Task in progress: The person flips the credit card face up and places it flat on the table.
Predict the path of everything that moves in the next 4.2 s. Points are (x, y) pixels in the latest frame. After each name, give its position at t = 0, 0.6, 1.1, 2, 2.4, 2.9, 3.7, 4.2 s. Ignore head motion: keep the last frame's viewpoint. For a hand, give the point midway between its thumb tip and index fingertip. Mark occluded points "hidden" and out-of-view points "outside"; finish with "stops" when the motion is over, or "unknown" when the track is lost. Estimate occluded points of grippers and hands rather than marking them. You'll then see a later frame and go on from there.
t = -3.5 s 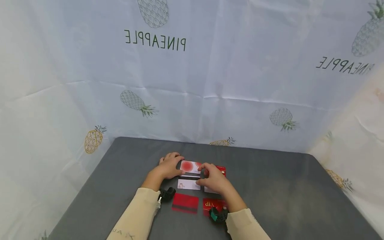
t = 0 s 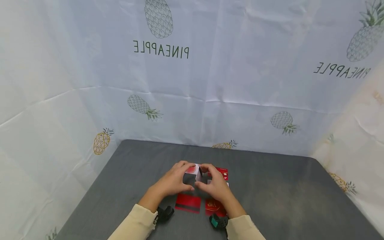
pale pink floral card: (199, 174) (195, 175) (191, 178) (190, 183) stops
left hand: (194, 179) (191, 182) (185, 183) (184, 184) (185, 184) (185, 183) (180, 201) (180, 200)
right hand: (197, 176) (199, 175) (196, 182) (196, 187) (197, 184) (192, 207) (193, 205) (192, 203)

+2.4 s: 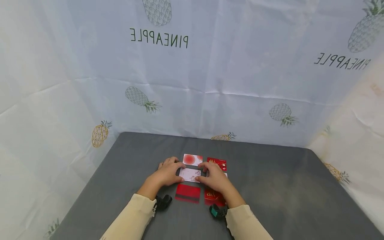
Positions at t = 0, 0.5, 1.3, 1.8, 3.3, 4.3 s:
red VIP card: (188, 193) (188, 193) (188, 192) (188, 191) (191, 183) (187, 186)
left hand: (184, 176) (185, 176) (180, 192) (180, 192) (188, 190) (180, 189)
right hand: (196, 176) (192, 198) (193, 196) (192, 194) (192, 183) (194, 191)

